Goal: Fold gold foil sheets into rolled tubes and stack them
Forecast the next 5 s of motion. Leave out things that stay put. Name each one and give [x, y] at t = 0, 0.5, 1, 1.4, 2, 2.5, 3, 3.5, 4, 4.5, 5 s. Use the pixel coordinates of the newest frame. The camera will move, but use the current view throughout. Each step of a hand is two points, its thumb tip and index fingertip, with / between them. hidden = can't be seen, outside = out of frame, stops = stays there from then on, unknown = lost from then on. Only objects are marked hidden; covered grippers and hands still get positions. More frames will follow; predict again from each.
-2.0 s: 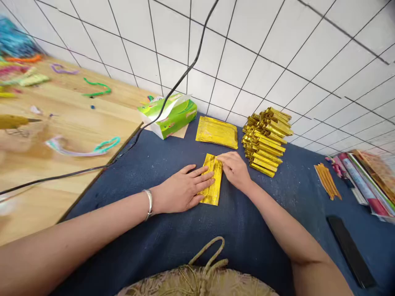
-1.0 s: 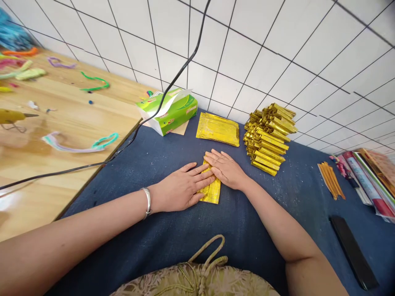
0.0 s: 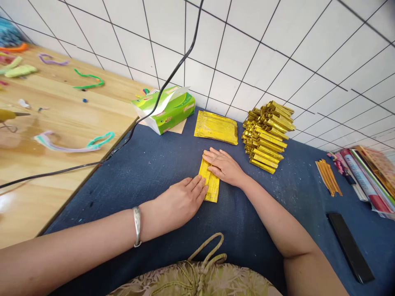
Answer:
left hand: [199, 201]/[209, 190] [193, 215]/[206, 203] [196, 196]/[205, 194] [200, 185]/[208, 177] [202, 192]/[209, 167] [199, 195]/[208, 193] [200, 200]/[209, 196] [200, 202]/[209, 197] stops

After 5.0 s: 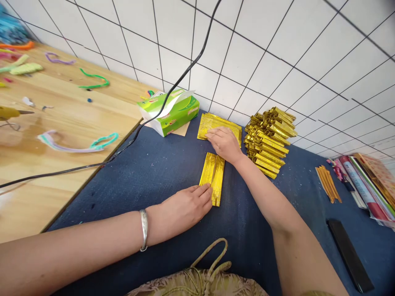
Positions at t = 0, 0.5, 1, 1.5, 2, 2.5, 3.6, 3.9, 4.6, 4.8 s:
left hand: [203, 207]/[213, 201] [201, 209]/[213, 200] [202, 234]/[204, 229] [208, 237]/[225, 202] [204, 246]/[226, 219] [209, 216]/[222, 194] [200, 187]/[216, 186] [200, 190]/[217, 188] [205, 189]/[216, 182] [205, 190]/[216, 181]
right hand: [211, 140]/[204, 137] [215, 169]/[207, 159] unknown

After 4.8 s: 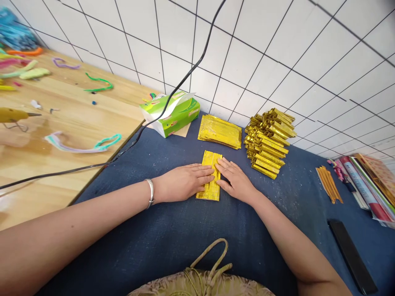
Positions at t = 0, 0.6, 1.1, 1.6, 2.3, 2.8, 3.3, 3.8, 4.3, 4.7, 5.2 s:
left hand: [205, 190]/[216, 181] [204, 190]/[216, 179] [201, 188]/[216, 180] [194, 193]/[214, 180] [198, 196]/[203, 192] [200, 192]/[205, 189] [201, 193]/[205, 187] [201, 192]/[206, 189] [201, 188]/[206, 187] stops
right hand: [219, 182]/[215, 166] [224, 192]/[217, 182] [225, 191]/[214, 184] [220, 194]/[216, 191] [220, 194]/[215, 191] [218, 194]/[214, 191] [218, 192]/[214, 190] [218, 191]/[214, 190] [218, 190]/[215, 190] stops

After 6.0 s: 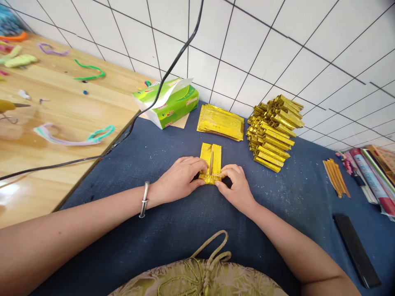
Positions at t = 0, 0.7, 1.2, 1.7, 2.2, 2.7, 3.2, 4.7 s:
left hand: [204, 181]/[206, 175] [204, 180]/[209, 172] [203, 182]/[208, 178] [205, 198]/[215, 194] [204, 198]/[214, 191] [204, 199]/[215, 191] [204, 200]/[216, 192] [194, 206]/[209, 192]
right hand: [220, 182]/[221, 180] [218, 182]/[218, 183] [217, 181]/[219, 182] [217, 181]/[219, 182] [219, 181]/[220, 182] [223, 178]/[222, 182] [222, 179]/[223, 181] [213, 202]/[210, 182]

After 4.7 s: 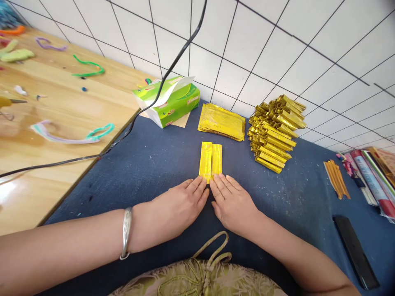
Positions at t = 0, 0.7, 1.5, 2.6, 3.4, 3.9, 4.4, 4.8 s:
folded gold foil sheet: [210, 164] [211, 163] [221, 167] [212, 188] stops
left hand: [195, 207]/[210, 192] [198, 183]/[207, 185] [205, 186]/[208, 180] [199, 170]/[211, 167] [194, 183]/[208, 173] [196, 179]/[206, 174] [197, 182]/[204, 179] [200, 179]/[209, 174]
right hand: [213, 202]/[211, 182] [219, 196]/[210, 181] [211, 210]/[205, 193] [224, 193]/[225, 194] [216, 191]/[214, 169] [217, 188]/[214, 169] unknown

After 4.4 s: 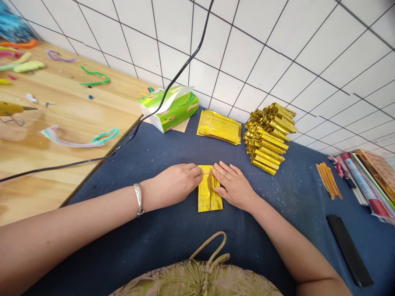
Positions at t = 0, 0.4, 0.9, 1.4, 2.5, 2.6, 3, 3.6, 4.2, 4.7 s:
folded gold foil sheet: [210, 188] [210, 188] [211, 187] [205, 182] [206, 181] [206, 181] [206, 181] [206, 182] [206, 178] [207, 176]
left hand: [196, 183]/[203, 181] [199, 180]/[207, 175] [199, 179]/[210, 173] [194, 175]/[209, 168] [192, 181]/[205, 177] [190, 180]/[205, 177] [193, 179]/[204, 177] [194, 178]/[204, 177] [193, 178]/[205, 173] [196, 181]/[206, 171]

